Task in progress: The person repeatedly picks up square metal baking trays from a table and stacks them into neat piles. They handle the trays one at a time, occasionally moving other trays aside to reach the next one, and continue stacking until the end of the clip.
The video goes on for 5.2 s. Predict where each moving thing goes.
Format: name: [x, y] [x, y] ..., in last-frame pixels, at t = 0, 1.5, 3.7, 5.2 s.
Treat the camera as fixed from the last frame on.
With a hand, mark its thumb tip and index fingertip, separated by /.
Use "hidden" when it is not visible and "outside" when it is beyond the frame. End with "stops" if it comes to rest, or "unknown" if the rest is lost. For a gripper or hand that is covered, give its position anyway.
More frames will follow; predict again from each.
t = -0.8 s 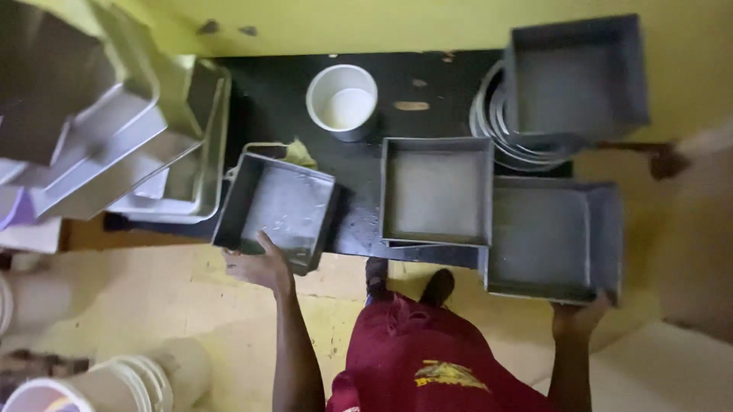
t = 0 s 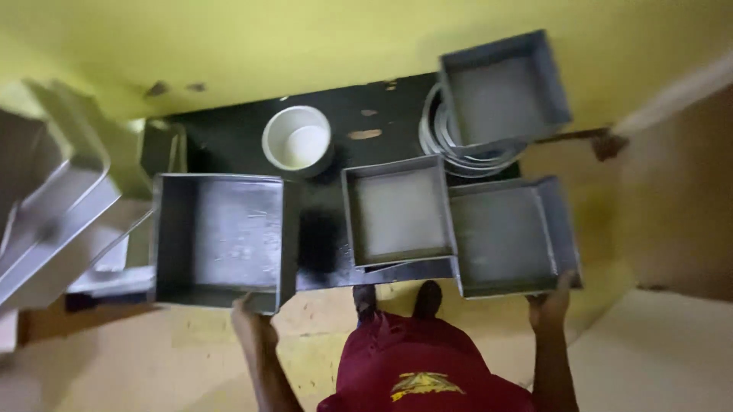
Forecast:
deep square metal baking tray: [226, 241] [537, 232] stops
yellow cloth: [259, 225] [259, 225] [200, 279] outside
left hand: [256, 297]/[254, 289] [496, 272]/[476, 293] [232, 272]/[232, 270] outside/[188, 396]
right hand: [574, 269]/[552, 256] [626, 271]/[619, 252] [501, 319]/[492, 309] outside/[204, 384]

